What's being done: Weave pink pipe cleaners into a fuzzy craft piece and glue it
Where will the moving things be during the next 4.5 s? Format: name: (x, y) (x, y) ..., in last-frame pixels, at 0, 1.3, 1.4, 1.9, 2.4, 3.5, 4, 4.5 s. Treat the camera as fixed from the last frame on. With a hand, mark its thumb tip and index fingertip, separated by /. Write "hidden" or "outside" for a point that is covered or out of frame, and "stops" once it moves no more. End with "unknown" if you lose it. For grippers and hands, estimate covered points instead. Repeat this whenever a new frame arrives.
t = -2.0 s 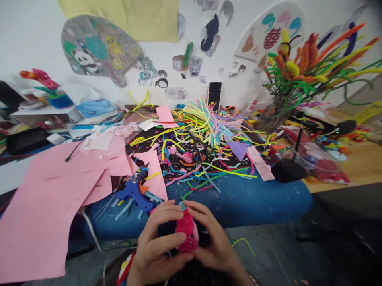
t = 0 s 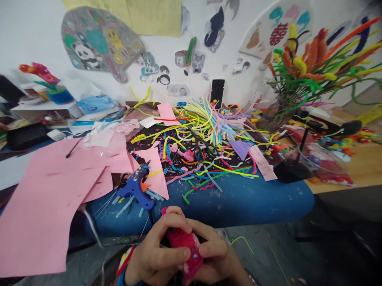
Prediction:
fuzzy pink pipe-cleaner craft piece: (187, 252) (197, 226) (197, 225) (197, 239) (193, 233) (189, 231) (194, 234) (195, 237)
left hand: (180, 261)/(191, 261) (189, 234)/(192, 234) (187, 235)/(193, 233) (190, 249)/(193, 245) (186, 235)/(188, 242) (192, 236)/(186, 218) (193, 244)/(191, 224) (196, 251)/(190, 228)
right hand: outside/(194, 258) (190, 243)/(186, 215) (191, 241)/(185, 216) (192, 255)/(180, 231) (189, 245)/(180, 223) (194, 252)/(184, 216) (204, 249)/(191, 223) (207, 253)/(192, 226)

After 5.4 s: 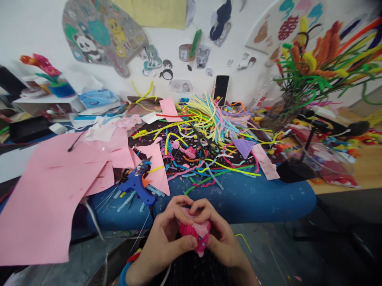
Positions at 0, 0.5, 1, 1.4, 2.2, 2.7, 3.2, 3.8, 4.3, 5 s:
fuzzy pink pipe-cleaner craft piece: (195, 232) (198, 235) (191, 216) (188, 207) (164, 236) (171, 230) (172, 238) (177, 237) (182, 227) (191, 229)
left hand: (197, 242)/(189, 231) (204, 256)/(200, 215) (178, 210)/(187, 194) (187, 208)/(187, 190) (147, 234)/(174, 222) (146, 218)/(191, 220) (153, 210)/(198, 213) (164, 204)/(206, 220) (169, 247)/(195, 205) (187, 238)/(185, 212)
right hand: (203, 242)/(194, 229) (210, 231)/(194, 223) (200, 224)/(185, 202) (190, 220)/(191, 199) (184, 258)/(175, 254) (207, 226)/(205, 231) (214, 216)/(209, 235) (209, 218)/(201, 217) (222, 205)/(211, 209) (196, 230)/(193, 218)

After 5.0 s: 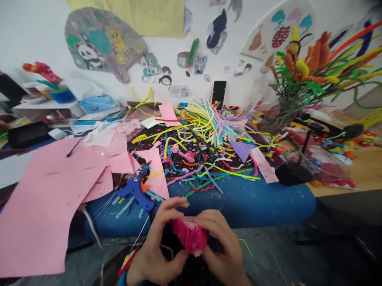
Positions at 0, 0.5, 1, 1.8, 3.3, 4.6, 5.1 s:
fuzzy pink pipe-cleaner craft piece: (190, 235) (192, 238) (191, 250) (190, 264) (188, 262) (191, 254) (190, 255)
left hand: (187, 245)/(184, 218) (179, 246)/(182, 248) (179, 263)/(181, 265) (176, 277)/(186, 254) (176, 270)/(182, 256) (172, 258)/(181, 263) (170, 258)/(182, 267)
right hand: (195, 237)/(192, 225) (202, 246)/(194, 243) (201, 259)/(193, 253) (200, 273)/(193, 266) (194, 269)/(187, 263) (203, 262)/(192, 260) (205, 263)/(191, 256)

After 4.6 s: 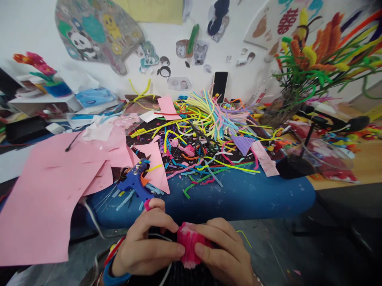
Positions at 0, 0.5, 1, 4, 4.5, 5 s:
left hand: (171, 247)/(180, 253) (169, 248)/(181, 256) (178, 242)/(182, 253) (178, 249)/(180, 267) (173, 242)/(187, 249) (177, 269)/(158, 240)
right hand: (202, 252)/(191, 250) (204, 253)/(190, 246) (199, 247)/(187, 237) (194, 252)/(187, 261) (194, 251)/(189, 261) (197, 250)/(192, 255)

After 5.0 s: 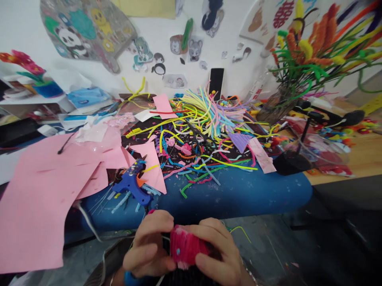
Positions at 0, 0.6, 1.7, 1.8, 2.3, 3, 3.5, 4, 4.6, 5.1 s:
fuzzy pink pipe-cleaner craft piece: (187, 246) (188, 220) (185, 220) (187, 214) (190, 208) (188, 218) (190, 220) (187, 234) (171, 227) (169, 217)
left hand: (172, 272)/(151, 244) (179, 221)/(178, 197) (182, 233)/(178, 206) (179, 228)/(181, 200) (184, 208)/(183, 195) (180, 224)/(180, 203) (184, 266)/(183, 194) (176, 254)/(181, 218) (167, 246)/(168, 208) unknown
right hand: (193, 251)/(187, 257) (191, 231)/(194, 221) (194, 238)/(190, 215) (197, 224)/(193, 205) (194, 211)/(196, 199) (198, 231)/(196, 211) (207, 243)/(203, 238) (183, 263)/(193, 221) (186, 261)/(184, 200) (232, 156)/(230, 160)

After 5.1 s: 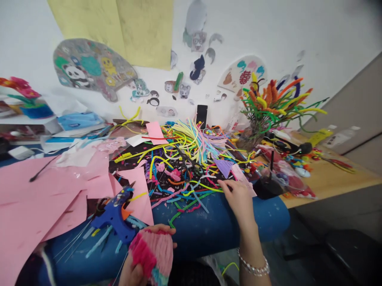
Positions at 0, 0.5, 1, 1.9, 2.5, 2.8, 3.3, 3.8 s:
fuzzy pink pipe-cleaner craft piece: (157, 255) (155, 242) (156, 242) (156, 238) (160, 239) (163, 237) (201, 182) (189, 150)
long hot-pink pipe cleaner: (233, 180) (235, 183) (237, 185) (229, 129) (242, 104) (277, 47) (232, 80) (229, 93)
right hand: (219, 182)/(217, 185) (226, 174)/(222, 178) (244, 190)/(233, 185) (257, 101)/(251, 99) (286, 52)/(282, 49) outside outside (268, 43)/(263, 37)

